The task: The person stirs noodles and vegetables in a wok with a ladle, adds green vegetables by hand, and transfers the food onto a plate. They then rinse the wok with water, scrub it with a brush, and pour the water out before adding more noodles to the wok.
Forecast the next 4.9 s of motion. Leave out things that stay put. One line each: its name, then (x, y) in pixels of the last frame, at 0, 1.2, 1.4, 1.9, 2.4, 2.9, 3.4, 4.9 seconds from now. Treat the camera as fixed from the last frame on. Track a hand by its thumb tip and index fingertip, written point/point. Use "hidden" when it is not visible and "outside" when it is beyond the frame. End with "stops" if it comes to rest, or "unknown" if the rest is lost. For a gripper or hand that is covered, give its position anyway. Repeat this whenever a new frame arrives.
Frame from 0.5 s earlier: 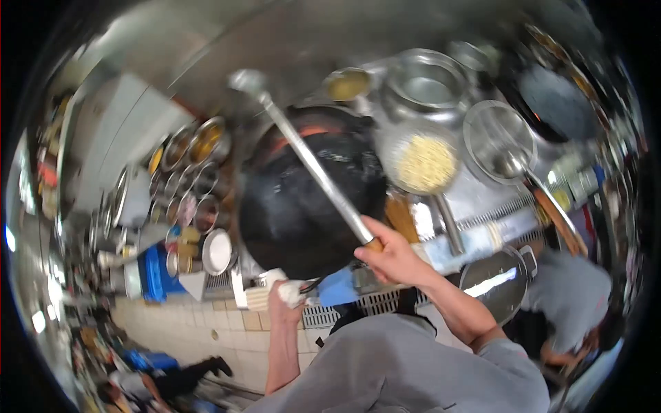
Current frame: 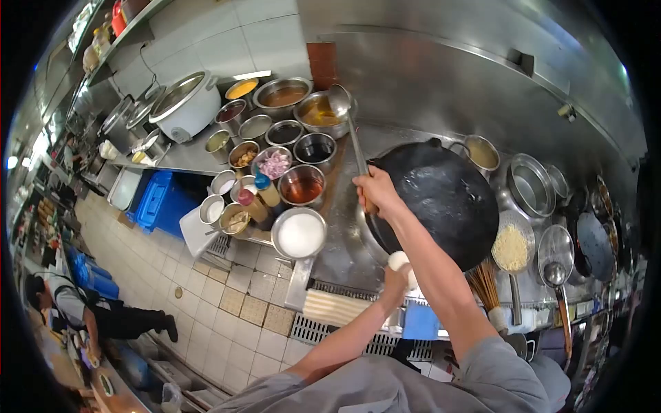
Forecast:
long steel ladle with wooden grip: (354, 142) (454, 246) (455, 254) (326, 137) (314, 133) (406, 228) (426, 250) (468, 285)
white bunched cloth: (403, 266) (342, 310) stops
left hand: (412, 261)/(410, 257) (332, 335)/(325, 306) (306, 322)/(299, 298) (214, 233)/(210, 222) (219, 187)/(216, 177) (281, 174)/(287, 153) (280, 163)/(282, 160) (371, 162)/(371, 162)
right hand: (354, 179)/(359, 181) (435, 289)/(438, 286) (429, 318)/(435, 304) (325, 184)/(328, 176) (322, 164)/(320, 164) (376, 298)/(394, 280) (386, 314)/(408, 298) (435, 346)/(448, 329)

